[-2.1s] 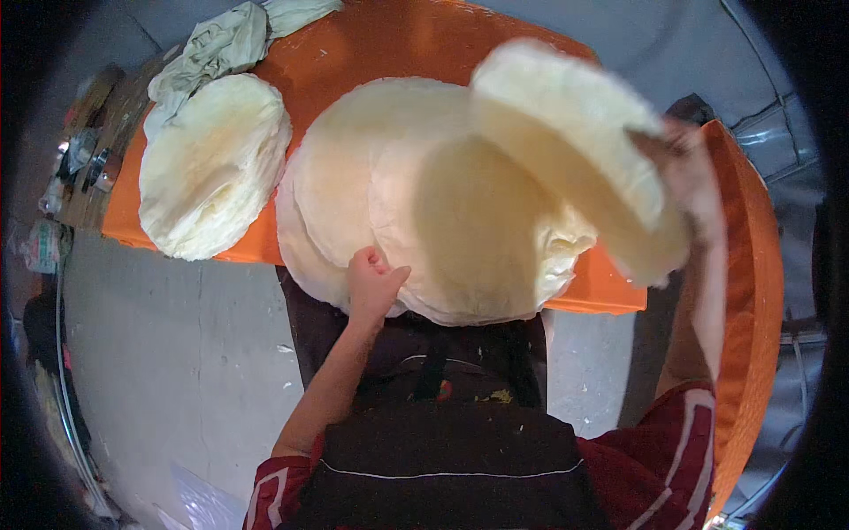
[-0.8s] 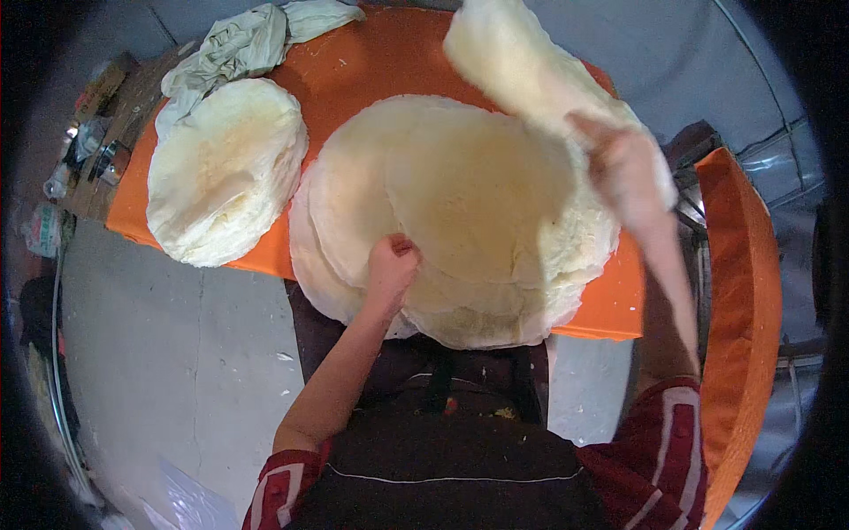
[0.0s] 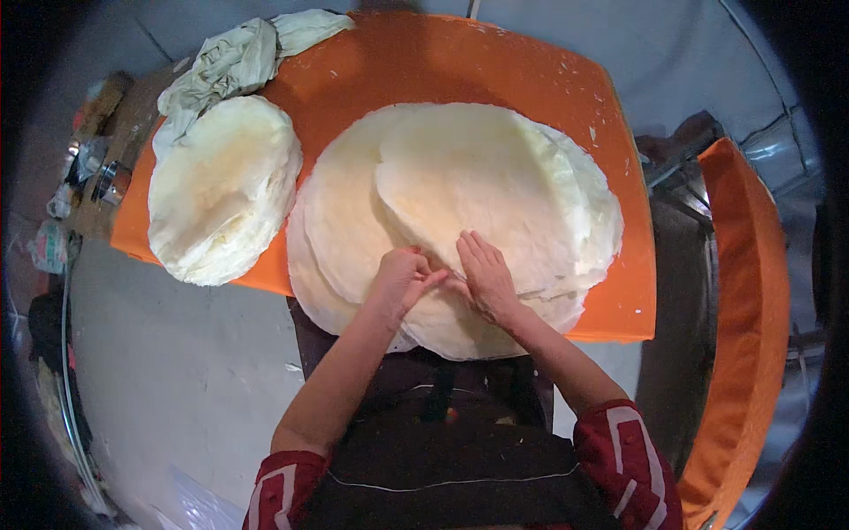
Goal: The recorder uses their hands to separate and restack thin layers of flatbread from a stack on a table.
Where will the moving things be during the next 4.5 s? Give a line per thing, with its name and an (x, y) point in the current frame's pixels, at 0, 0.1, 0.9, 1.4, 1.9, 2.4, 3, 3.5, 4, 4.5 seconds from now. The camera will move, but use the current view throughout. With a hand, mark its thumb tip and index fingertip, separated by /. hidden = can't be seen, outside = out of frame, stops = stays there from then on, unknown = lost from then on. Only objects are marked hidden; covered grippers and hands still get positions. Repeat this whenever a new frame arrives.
bunch of thin flatbreads: (480, 201) (482, 197) (539, 176) (537, 197) (545, 173) (578, 131) (593, 113) (487, 218) (530, 114) (415, 203)
left hand: (432, 264)/(433, 253) (440, 261)/(440, 245) (481, 262)/(487, 249) (492, 260)/(492, 238) (494, 245)/(491, 248) (503, 256)/(503, 229) (412, 272)/(407, 262) (449, 310)/(464, 283) (344, 264)/(321, 256) (332, 235)/(343, 233)
right hand: (464, 273)/(463, 241) (468, 268)/(467, 237) (553, 242)/(541, 226) (528, 277)/(531, 248) (573, 200)/(579, 199) (577, 224)/(566, 198) (635, 152)/(619, 129) (481, 301)/(476, 274) (592, 110)/(582, 101) (422, 282)/(408, 251)

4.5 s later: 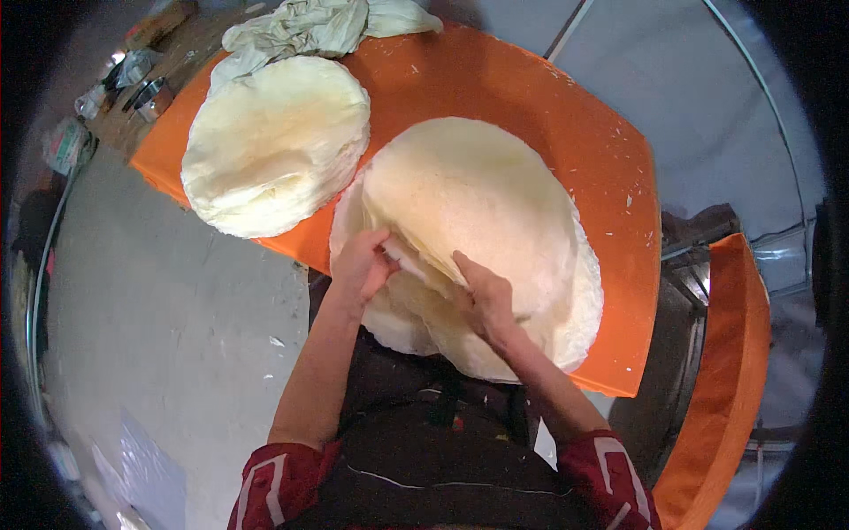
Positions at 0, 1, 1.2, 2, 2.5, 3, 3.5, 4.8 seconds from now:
bunch of thin flatbreads: (471, 219) (478, 187) (468, 219) (561, 94) (525, 170) (477, 252) (471, 244) (415, 113)
left hand: (383, 225)/(392, 227) (389, 284)/(381, 285) (399, 284)/(400, 287) (386, 265)/(375, 250) (420, 265)/(406, 242) (416, 263)/(393, 241) (405, 257)/(382, 241) (314, 68)/(305, 49)
right hand: (456, 293)/(450, 261) (486, 244)/(482, 230) (466, 280)/(455, 258) (605, 167)/(593, 138) (612, 195)/(607, 170) (576, 276)/(564, 273) (562, 284)/(569, 269) (546, 127)/(540, 114)

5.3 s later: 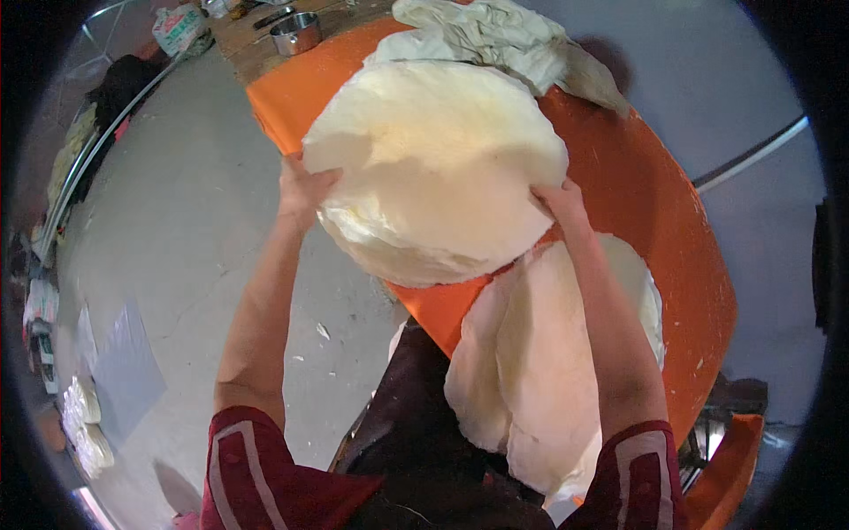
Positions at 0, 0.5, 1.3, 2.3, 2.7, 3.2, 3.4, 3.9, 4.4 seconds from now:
bunch of thin flatbreads: (435, 172) (433, 151) stops
stack of round thin flatbreads: (564, 358) (564, 358) (688, 373) (606, 416) (632, 410) (598, 421) (600, 412) (695, 341) (613, 341)
left hand: (338, 171)/(317, 156) (479, 389)/(481, 374) (509, 406)/(509, 385) (535, 447)/(546, 421) (521, 408)/(523, 399) (528, 411)/(539, 410) (535, 414)/(536, 409) (521, 402)/(518, 379) (518, 390)/(522, 366)
right hand: (536, 182)/(541, 176) (521, 425)/(571, 367) (643, 430)/(655, 405) (530, 460)/(553, 438) (664, 441)/(657, 433) (537, 463)/(554, 442) (563, 450)/(570, 439) (670, 399)/(670, 376) (581, 388)/(588, 365)

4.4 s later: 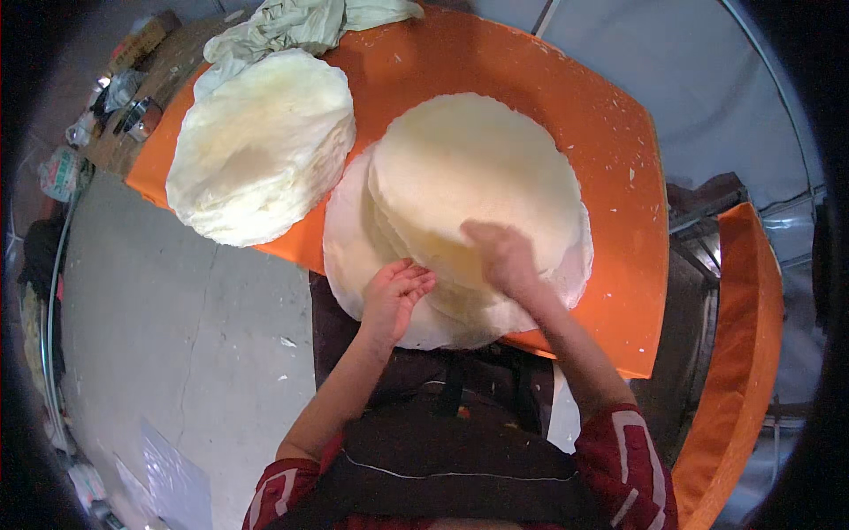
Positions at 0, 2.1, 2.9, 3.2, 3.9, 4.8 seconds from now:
stack of round thin flatbreads: (475, 188) (502, 192) (437, 217) (481, 96) (440, 211) (507, 227)
left hand: (413, 282)/(411, 261) (369, 273)/(338, 253) (362, 264)/(382, 255) (366, 294)/(365, 287) (385, 288)/(378, 250) (415, 255)/(408, 233)
right hand: (479, 250)/(468, 224) (557, 213)/(562, 214) (449, 282)/(464, 266) (571, 144)/(560, 148) (450, 270)/(446, 236) (635, 240)/(616, 234)

